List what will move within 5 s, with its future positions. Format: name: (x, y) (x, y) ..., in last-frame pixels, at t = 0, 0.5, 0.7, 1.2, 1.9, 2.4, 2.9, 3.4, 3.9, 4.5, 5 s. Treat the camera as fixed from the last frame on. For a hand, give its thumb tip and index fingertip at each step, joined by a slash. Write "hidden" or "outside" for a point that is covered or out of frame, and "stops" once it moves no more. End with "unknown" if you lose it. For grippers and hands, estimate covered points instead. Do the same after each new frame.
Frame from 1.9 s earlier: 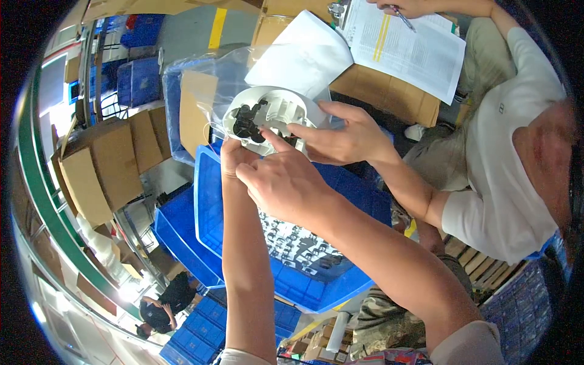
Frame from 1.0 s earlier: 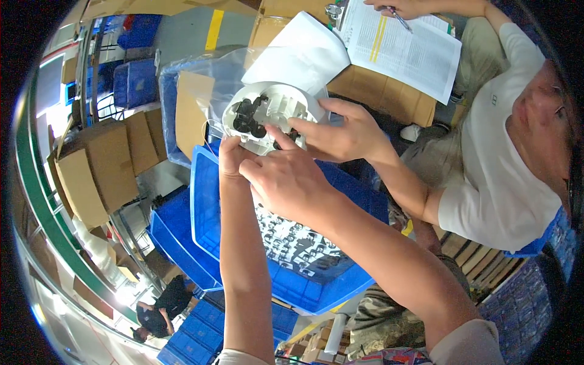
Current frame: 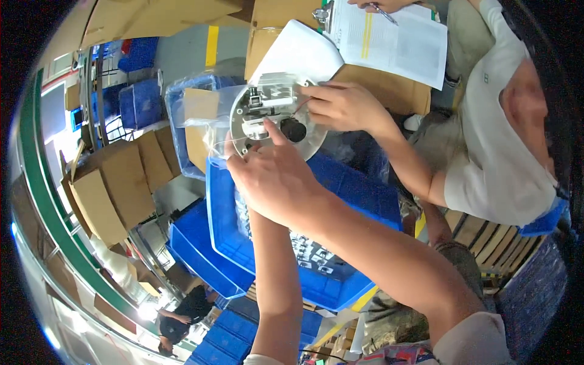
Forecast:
round white plastic housing with clear bag: hidden hidden hidden (261, 133) (213, 149) (263, 175) (265, 180) (258, 169) (257, 177) (257, 175) (254, 171)
right hand: (246, 169)/(239, 151) (241, 161)/(241, 156) (243, 164)/(244, 157) (315, 202)/(309, 180) (342, 215)/(344, 200) stops

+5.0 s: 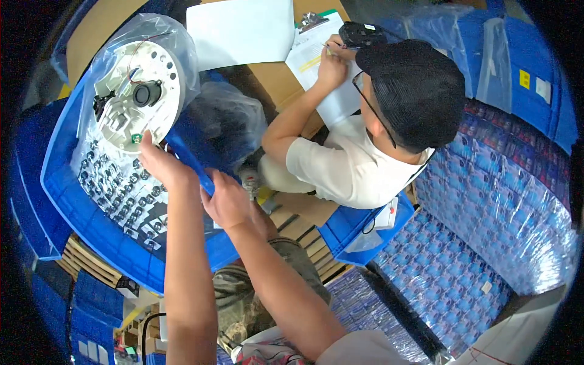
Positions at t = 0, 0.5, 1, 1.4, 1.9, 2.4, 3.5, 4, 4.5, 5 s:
round white plastic housing with clear bag: (139, 96) (153, 90) (153, 88) (153, 87) (153, 88) (151, 89) (140, 94) (135, 93) (134, 94) (130, 96)
left hand: (145, 132)/(150, 126) (155, 128)/(153, 124) (155, 124)/(159, 126) (156, 124)/(158, 125) (157, 126)/(154, 123) (154, 124)/(153, 123) (142, 134)/(146, 130) (137, 132)/(141, 130) (134, 133)/(137, 132) (133, 135)/(137, 131)
right hand: (203, 188)/(211, 172) (212, 185)/(219, 167) (213, 186)/(216, 168) (213, 187)/(215, 171) (209, 187)/(214, 171) (202, 187)/(213, 170) (198, 194)/(205, 175) (196, 196)/(203, 173) stops

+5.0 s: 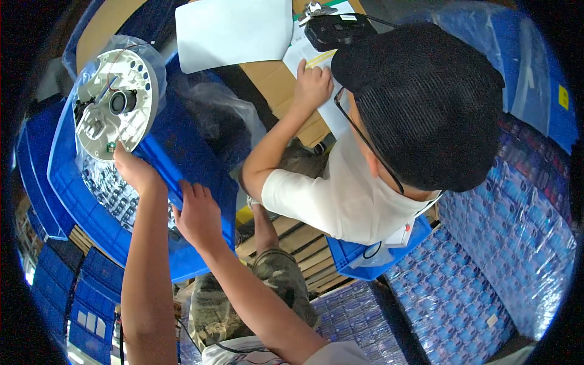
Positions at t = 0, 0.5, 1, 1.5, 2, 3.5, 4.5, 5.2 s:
round white plastic housing with clear bag: (116, 103) (114, 109) (113, 110) (114, 107) (133, 100) (124, 102) (140, 98) (139, 91)
left hand: (118, 142)/(126, 135) (115, 149)/(124, 140) (115, 149)/(125, 138) (121, 152)/(127, 145) (134, 140)/(143, 140) (121, 141)/(131, 131) (136, 143)/(142, 140) (139, 133)/(146, 130)
right hand: (178, 205)/(186, 182) (180, 210)/(186, 183) (179, 211)/(186, 185) (182, 210)/(189, 186) (188, 202)/(193, 182) (183, 208)/(190, 184) (190, 204)/(195, 182) (186, 198)/(199, 177)

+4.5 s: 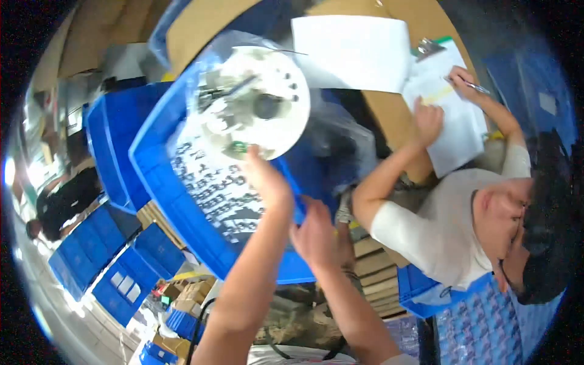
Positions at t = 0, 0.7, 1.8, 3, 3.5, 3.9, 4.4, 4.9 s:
round white plastic housing with clear bag: (254, 104) (258, 97) (261, 102) (275, 103) stops
left hand: (247, 148)/(249, 146) (256, 140)/(259, 137) (264, 142)/(257, 139) (269, 145)/(262, 139) (273, 145)/(263, 138) (269, 144)/(264, 136) (265, 143)/(261, 134) (265, 144)/(257, 139)
right hand: (292, 217)/(302, 198) (289, 211)/(306, 194) (294, 212)/(311, 194) (302, 212)/(317, 196) (305, 213)/(319, 197) (304, 212)/(317, 197) (305, 210)/(319, 198) (298, 212)/(313, 198)

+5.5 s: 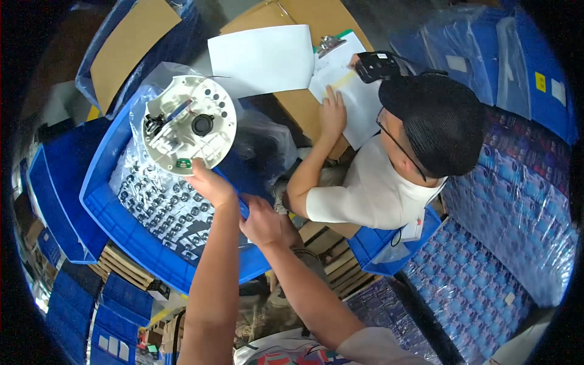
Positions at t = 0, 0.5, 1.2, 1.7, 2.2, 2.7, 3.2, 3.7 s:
round white plastic housing with clear bag: (190, 124) (178, 124) (158, 115) (155, 111) (158, 112) stops
left hand: (193, 159)/(188, 153) (183, 159)/(187, 155) (158, 153)/(162, 149) (154, 148)/(156, 144) (156, 148)/(158, 146) (156, 151)/(168, 152) (161, 148)/(164, 150) (159, 148)/(163, 145)
right hand: (236, 213)/(246, 198) (234, 214)/(242, 198) (231, 217)/(236, 200) (225, 217)/(230, 199) stops

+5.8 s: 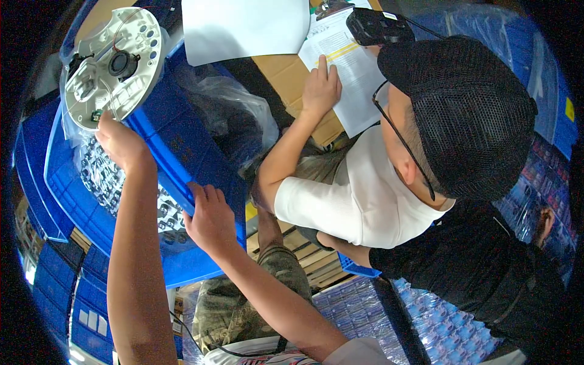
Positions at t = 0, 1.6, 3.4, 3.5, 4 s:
round white plastic housing with clear bag: (114, 68) (115, 67) (135, 56) (134, 54) (143, 54)
left hand: (104, 115)/(111, 108) (102, 115)/(108, 111) (118, 104)/(122, 107) (118, 103)/(122, 107) (128, 104)/(128, 107)
right hand: (188, 210)/(195, 184) (187, 211)/(195, 184) (206, 206)/(210, 187) (206, 206)/(210, 187) (209, 206)/(215, 183)

